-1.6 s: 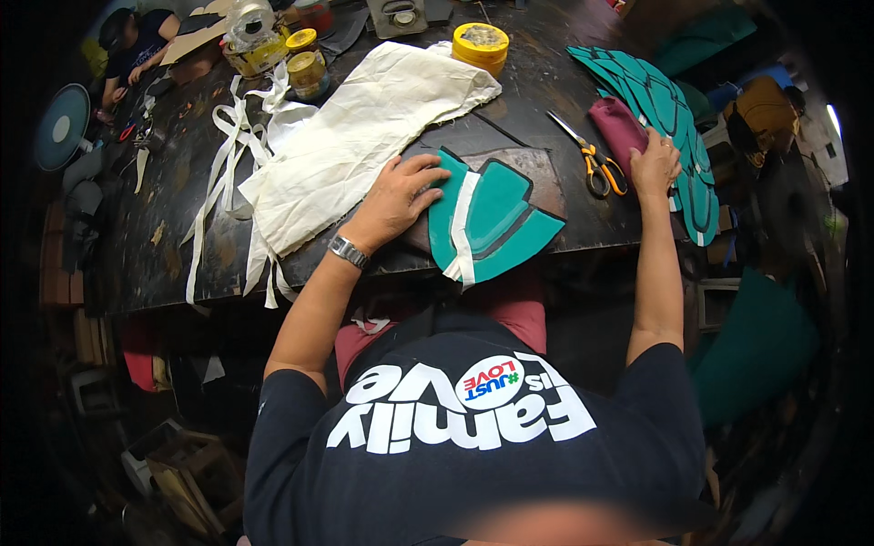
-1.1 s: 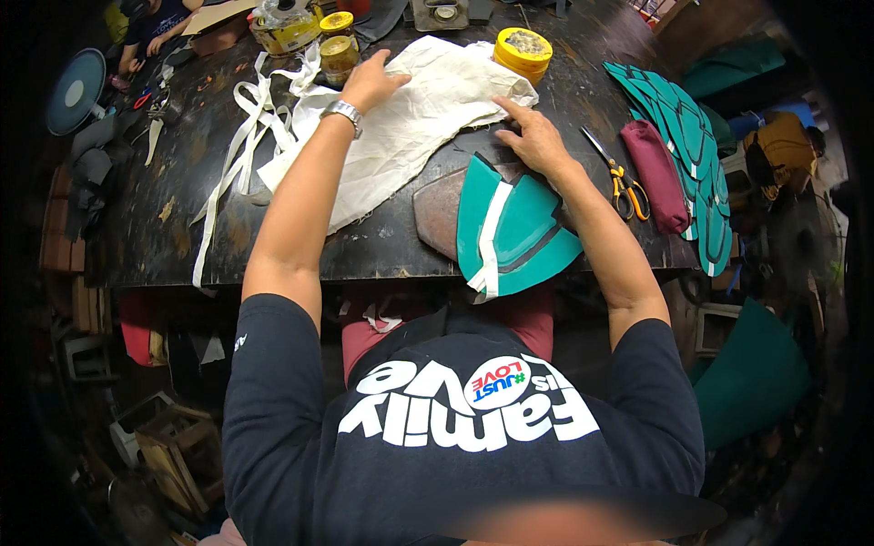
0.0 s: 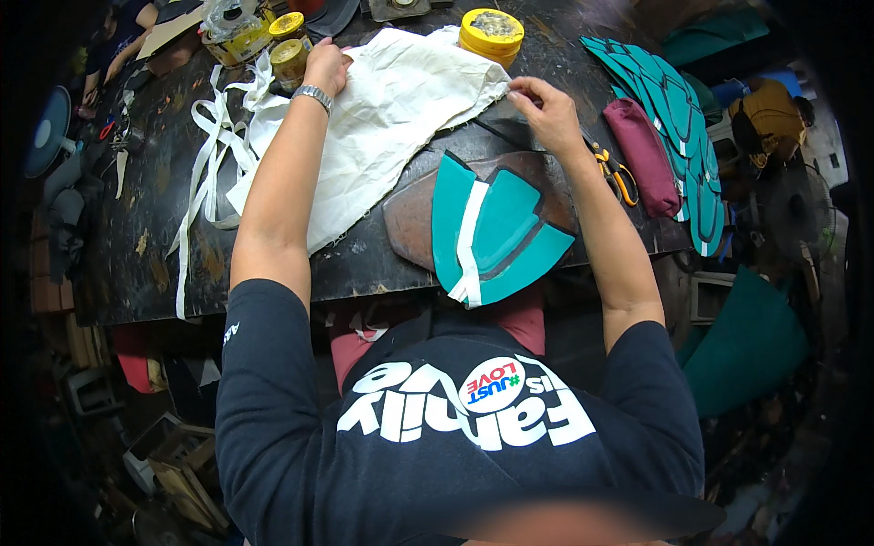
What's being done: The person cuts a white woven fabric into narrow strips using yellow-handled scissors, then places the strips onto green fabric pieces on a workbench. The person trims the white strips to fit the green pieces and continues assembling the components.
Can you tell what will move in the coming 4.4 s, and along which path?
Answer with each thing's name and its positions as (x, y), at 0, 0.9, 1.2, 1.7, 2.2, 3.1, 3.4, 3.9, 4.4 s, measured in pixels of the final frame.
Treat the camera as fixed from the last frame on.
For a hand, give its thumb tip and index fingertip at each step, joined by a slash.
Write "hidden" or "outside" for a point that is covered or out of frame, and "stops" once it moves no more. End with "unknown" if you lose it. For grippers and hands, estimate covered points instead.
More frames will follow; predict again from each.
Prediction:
green shoe upper piece: (494, 232) (494, 232) (494, 232) (494, 232) (494, 227) (466, 234) (459, 237) (479, 237) (498, 239)
yellow-handled scissors: (609, 167) (609, 167) (609, 167) (609, 167) (609, 167) (616, 193) (538, 305) (501, 325) (507, 309)
wooden-handled hammer: hidden (322, 24) (353, 23) (538, 291) (575, 178) (558, 168) stops
narrow white fabric strip: (467, 262) (467, 262) (467, 262) (467, 262) (466, 279) (424, 274) (420, 280) (438, 276) (450, 260)
white woven fabric sheet: (377, 126) (312, 210) stops
left hand: (334, 43)/(336, 33) outside outside (511, 146)/(513, 129) (455, 296)/(448, 273) (423, 289)/(427, 293) (424, 296)/(412, 298) (431, 287)/(434, 285) (442, 283)/(436, 279)
right hand: (513, 96)/(514, 87) (553, 163)/(552, 150) (494, 187)/(486, 171) (570, 220)/(526, 181) (556, 142)/(562, 120) (624, 200)/(623, 204) (551, 322)/(542, 301) (538, 325)/(524, 341) (554, 314)/(520, 324)

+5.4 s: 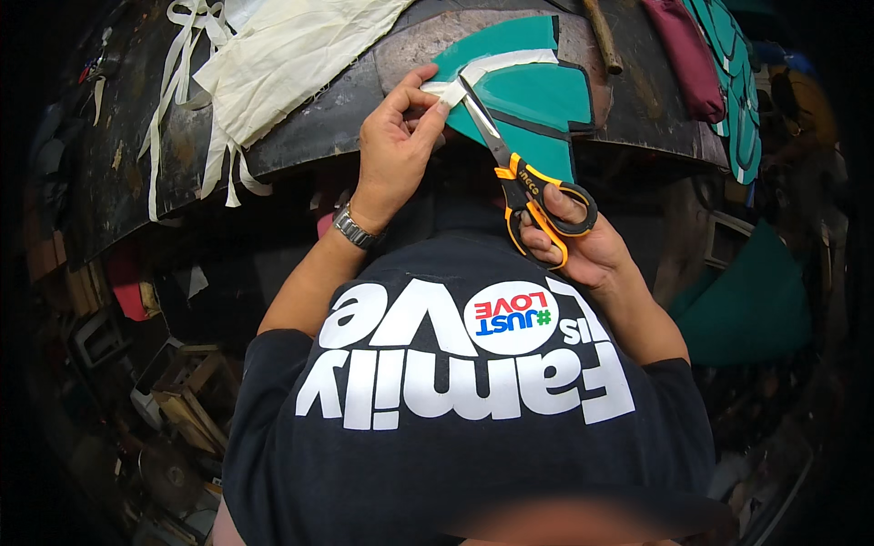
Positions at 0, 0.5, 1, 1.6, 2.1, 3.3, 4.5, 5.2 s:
yellow-handled scissors: (516, 172) (566, 138) (593, 104) (590, 216) (585, 239) (631, 81) stops
narrow white fabric strip: (451, 96) (432, 93) (525, 159) (575, 145) (581, 169) (553, 131) (537, 126) (514, 119)
left hand: (443, 105)/(443, 105) (421, 111)/(422, 105) (515, 165)/(509, 153) (566, 150)/(559, 149) (576, 170)/(567, 170) (545, 128)/(556, 95) (513, 120)/(513, 99) (491, 111)/(500, 87)
right hand: (552, 180)/(525, 197) (553, 171)/(550, 167) (543, 152)/(563, 123) (582, 262)/(571, 240) (565, 272)/(576, 267) (633, 97)/(645, 100) (555, 125)/(579, 89) (526, 124)/(560, 74)

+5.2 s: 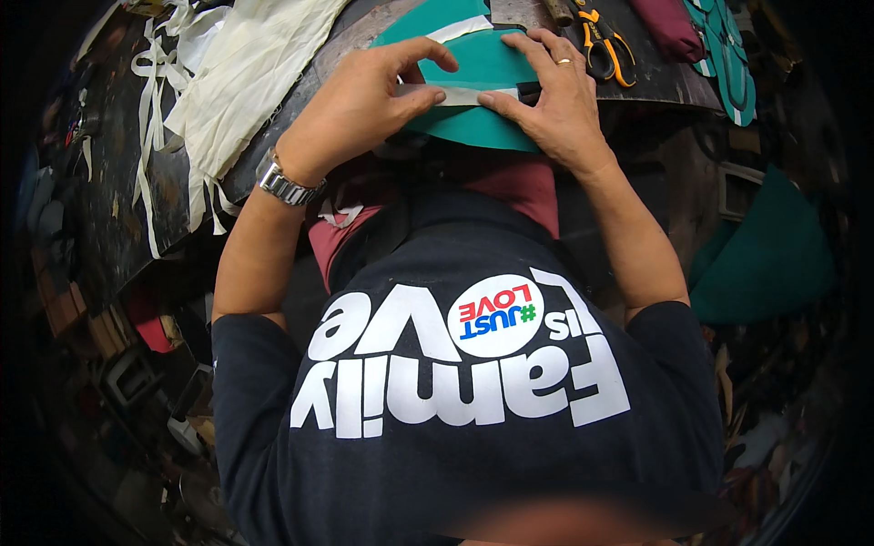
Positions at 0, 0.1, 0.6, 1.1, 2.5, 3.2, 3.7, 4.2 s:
green shoe upper piece: (459, 71) (458, 70) (457, 71) (445, 68) (455, 62) (459, 49) (501, 53) (500, 53)
yellow-handled scissors: (594, 30) (594, 30) (594, 30) (594, 30) (594, 30) (594, 30) (592, 24) (540, 166)
narrow white fabric strip: (462, 97) (459, 94) (455, 93) (418, 94) (387, 77) (422, 80) (448, 76) (439, 85)
left hand: (438, 94)/(444, 68) (429, 89)/(432, 64) (427, 90)/(428, 61) (392, 96)/(395, 65) (394, 76)/(409, 29) (404, 74)/(403, 38) (446, 67)/(443, 38) (436, 72)/(439, 43)
right hand: (484, 99)/(509, 41) (485, 99)/(510, 40) (489, 90)/(509, 34) (457, 90)/(455, 79) (455, 113)/(419, 83) (462, 90)/(451, 60) (608, 60)/(620, 33) (557, 220)/(520, 187)

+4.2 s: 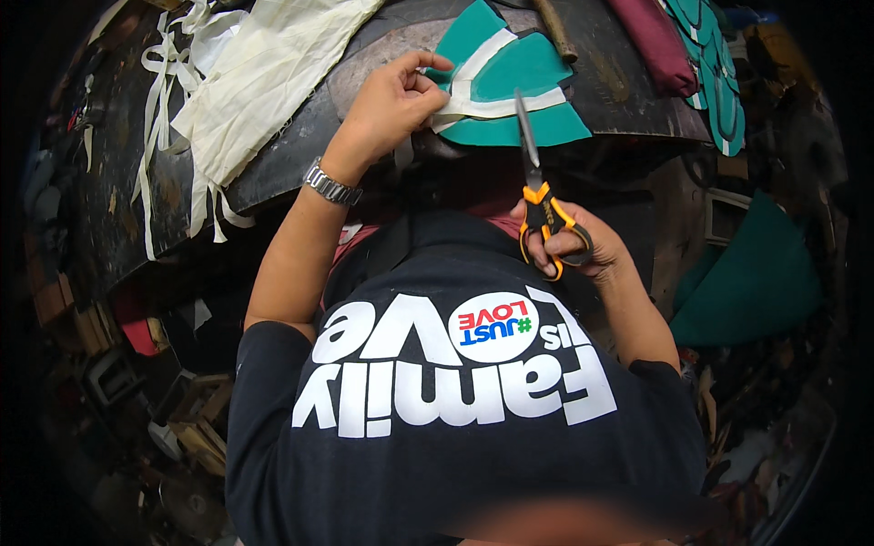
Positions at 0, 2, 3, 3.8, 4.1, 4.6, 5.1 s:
green shoe upper piece: (505, 85) (500, 81) (491, 77) (465, 80) (464, 80) (462, 80) (475, 78)
yellow-handled scissors: (538, 197) (611, 64) (590, 51) stops
wooden-handled hammer: (553, 25) (553, 25) (553, 25) (503, 54) (504, 62) (507, 78) (491, 123)
left hand: (445, 99)/(448, 71) (455, 139)/(470, 100) (446, 149)/(462, 109) (445, 154)/(441, 125) (445, 154)/(441, 126) (446, 152)/(437, 127) (445, 152)/(431, 131)
right hand: (550, 247)/(516, 215) (616, 82)/(628, 68) (566, 28)/(574, 10) (520, 73)/(521, 46) (519, 77)/(521, 50) (520, 107)/(521, 76) (500, 147)/(499, 105)

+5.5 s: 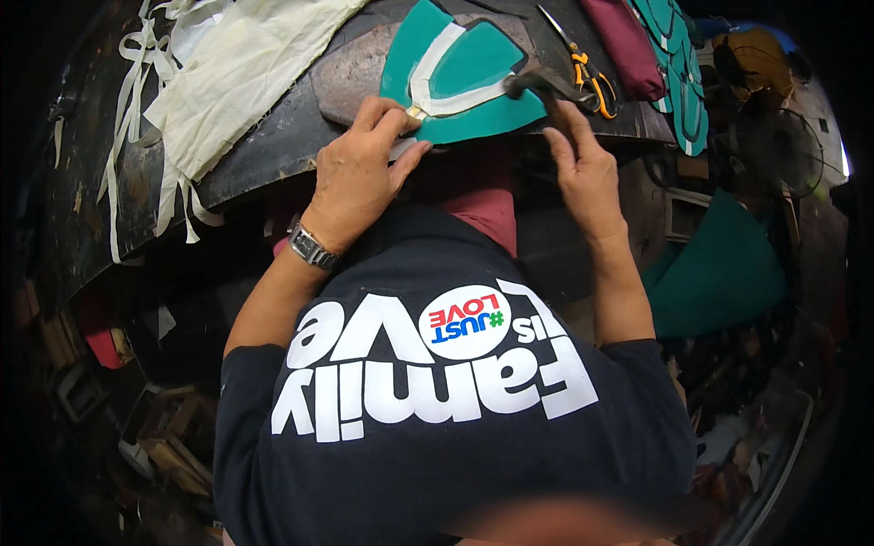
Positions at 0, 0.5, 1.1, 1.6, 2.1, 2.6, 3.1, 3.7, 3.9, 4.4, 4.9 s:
green shoe upper piece: (459, 79) (460, 76) (451, 76) (445, 57) outside outside hidden hidden hidden hidden hidden
green shoe upper piece: hidden hidden hidden hidden hidden (662, 35) (433, 50) (418, 49) (418, 51) stops
wooden-handled hammer: (557, 112) (553, 60) (578, 77) stops
narrow white fabric strip: hidden (402, 191) (415, 138) (370, 85) (382, 100) (384, 108) (417, 141) (501, 99) (463, 83) (418, 88) (408, 85)
left hand: (423, 147)/(409, 127) (419, 185)/(422, 152) (416, 162)/(426, 120) (376, 118)/(372, 91) (380, 130)/(384, 111) (379, 136)/(388, 119) (404, 157)/(396, 101) (403, 123)/(407, 92) (396, 134)/(398, 109) (390, 149)/(398, 120) (392, 155)/(398, 120)
right hand: (548, 131)/(558, 100) (533, 62)/(553, 41) (469, 72)/(483, 23) (506, 22)/(508, 9) outside (648, 13)/(654, 14) (520, 62)/(505, 46) (520, 81)/(503, 75) (461, 67)/(457, 74) (400, 83)/(409, 84) (399, 76)/(430, 60)

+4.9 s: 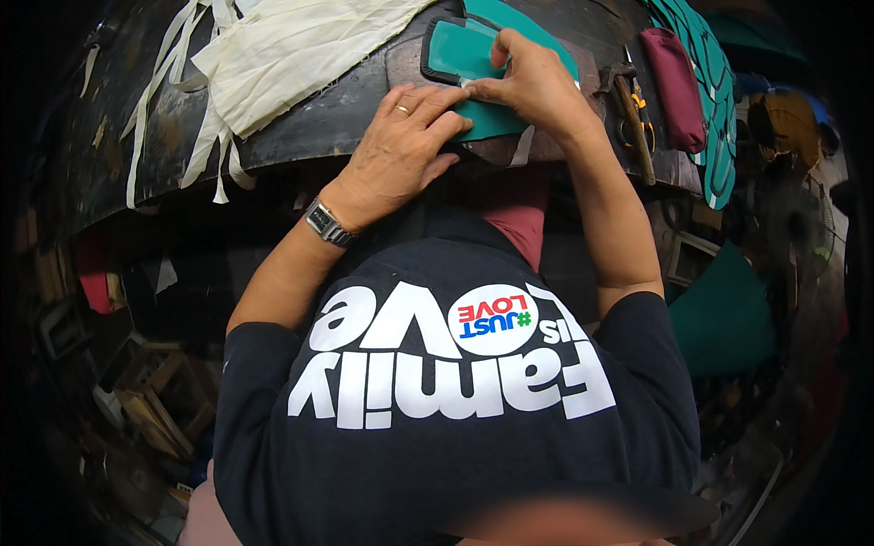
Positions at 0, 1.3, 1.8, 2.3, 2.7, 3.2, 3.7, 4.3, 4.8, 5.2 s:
green shoe upper piece: (492, 63) (510, 76) (508, 75) (511, 74) (509, 73) (509, 73) (507, 73) (504, 73) (493, 77) (497, 76)
narrow white fabric strip: (478, 90) (512, 102) (511, 99) (521, 100) (522, 99) (524, 100) (523, 100) (550, 90) (531, 117) (505, 104)
left hand: (448, 156)/(465, 123) (450, 173)/(492, 97) (458, 168)/(491, 95) (513, 196)/(543, 120) (504, 198)/(543, 123) (512, 194)/(549, 116) (520, 194)/(553, 112) (551, 154)/(557, 89) (503, 157)/(523, 108) (488, 139)/(494, 87)
right hand: (470, 79)/(503, 71) (541, 110)/(561, 121) (540, 105)/(560, 113) (555, 117)/(569, 118) (564, 105)/(571, 104) (576, 101)/(585, 100) (573, 96)/(581, 95) (560, 85)/(578, 90) (554, 128)/(566, 130) (514, 144)/(521, 112)

